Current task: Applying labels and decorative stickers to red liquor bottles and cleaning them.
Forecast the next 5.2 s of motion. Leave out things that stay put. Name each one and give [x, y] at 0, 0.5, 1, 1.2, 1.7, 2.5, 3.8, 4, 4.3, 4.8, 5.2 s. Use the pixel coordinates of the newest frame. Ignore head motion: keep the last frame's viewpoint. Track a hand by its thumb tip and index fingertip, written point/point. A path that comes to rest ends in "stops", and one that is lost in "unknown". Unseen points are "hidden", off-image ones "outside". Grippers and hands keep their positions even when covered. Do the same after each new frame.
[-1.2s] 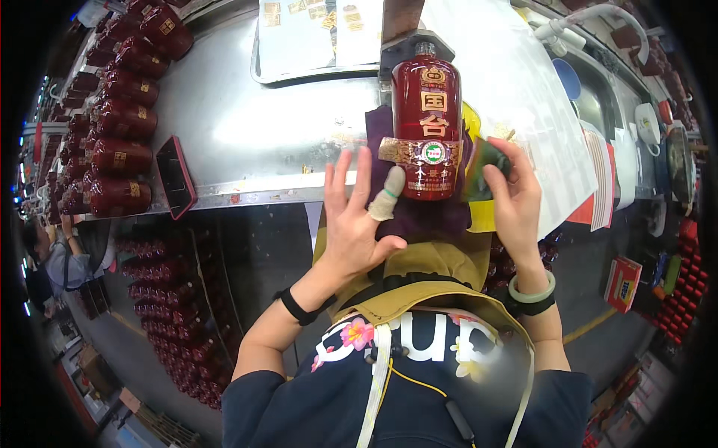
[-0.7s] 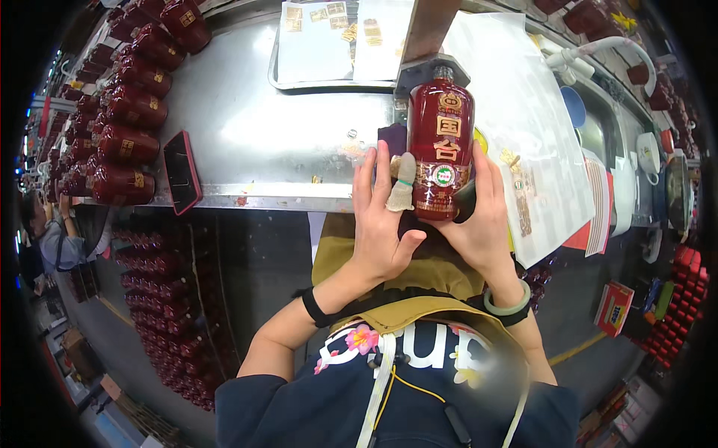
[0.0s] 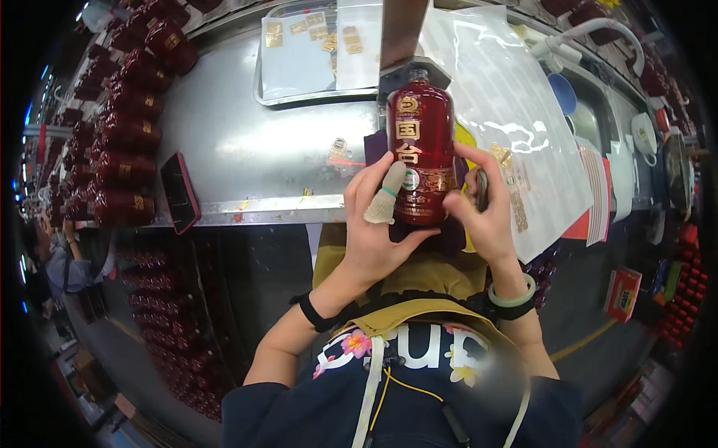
dark green scraper card: [480, 188] [472, 181] [471, 182] [471, 182] [483, 159] [498, 152] [469, 161] [421, 238] [424, 240] [418, 238] [434, 203]
left hand: [427, 225]/[394, 162] [417, 225]/[397, 166] [409, 223]/[396, 169] [422, 237]/[408, 171] [433, 224]/[446, 176] [412, 211]/[422, 165] [414, 212]/[423, 181] [402, 210]/[391, 161] [402, 216]/[406, 173] [410, 213]/[386, 160] [419, 207]/[377, 148]
right hand: [436, 197]/[458, 149] [437, 180]/[448, 145] [435, 185]/[447, 146] [435, 186]/[447, 146] [486, 161]/[491, 135] [485, 160]/[501, 146] [472, 176]/[473, 164] [447, 232]/[435, 224] [448, 236]/[441, 227] [443, 234]/[428, 229] [453, 206]/[446, 193]

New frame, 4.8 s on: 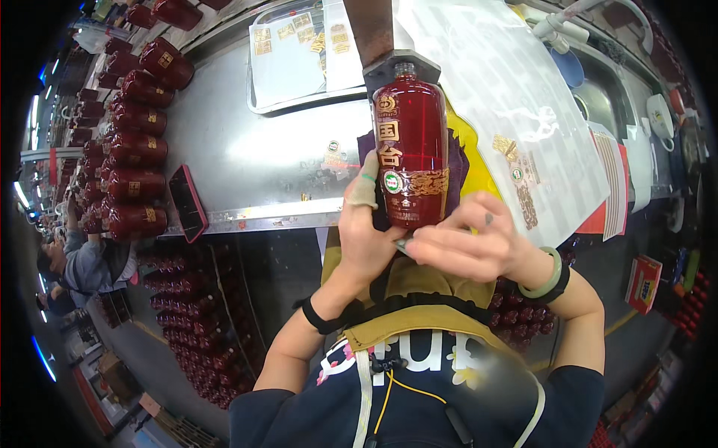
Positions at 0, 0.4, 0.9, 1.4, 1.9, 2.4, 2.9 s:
dark green scraper card: [411, 243] [426, 205] [414, 237] [418, 234] [434, 216] [422, 213] [478, 187]
left hand: [410, 213]/[380, 161] [418, 207]/[368, 148] [411, 211]/[378, 154] [402, 220]/[402, 163] [401, 220]/[387, 168] [417, 218]/[380, 168] [419, 223]/[378, 155]
right hand: [438, 237]/[420, 233] [449, 207]/[437, 195] [446, 232]/[427, 221] [445, 242]/[428, 237] [446, 233]/[432, 228] [444, 233]/[427, 225] [483, 175]/[492, 151]

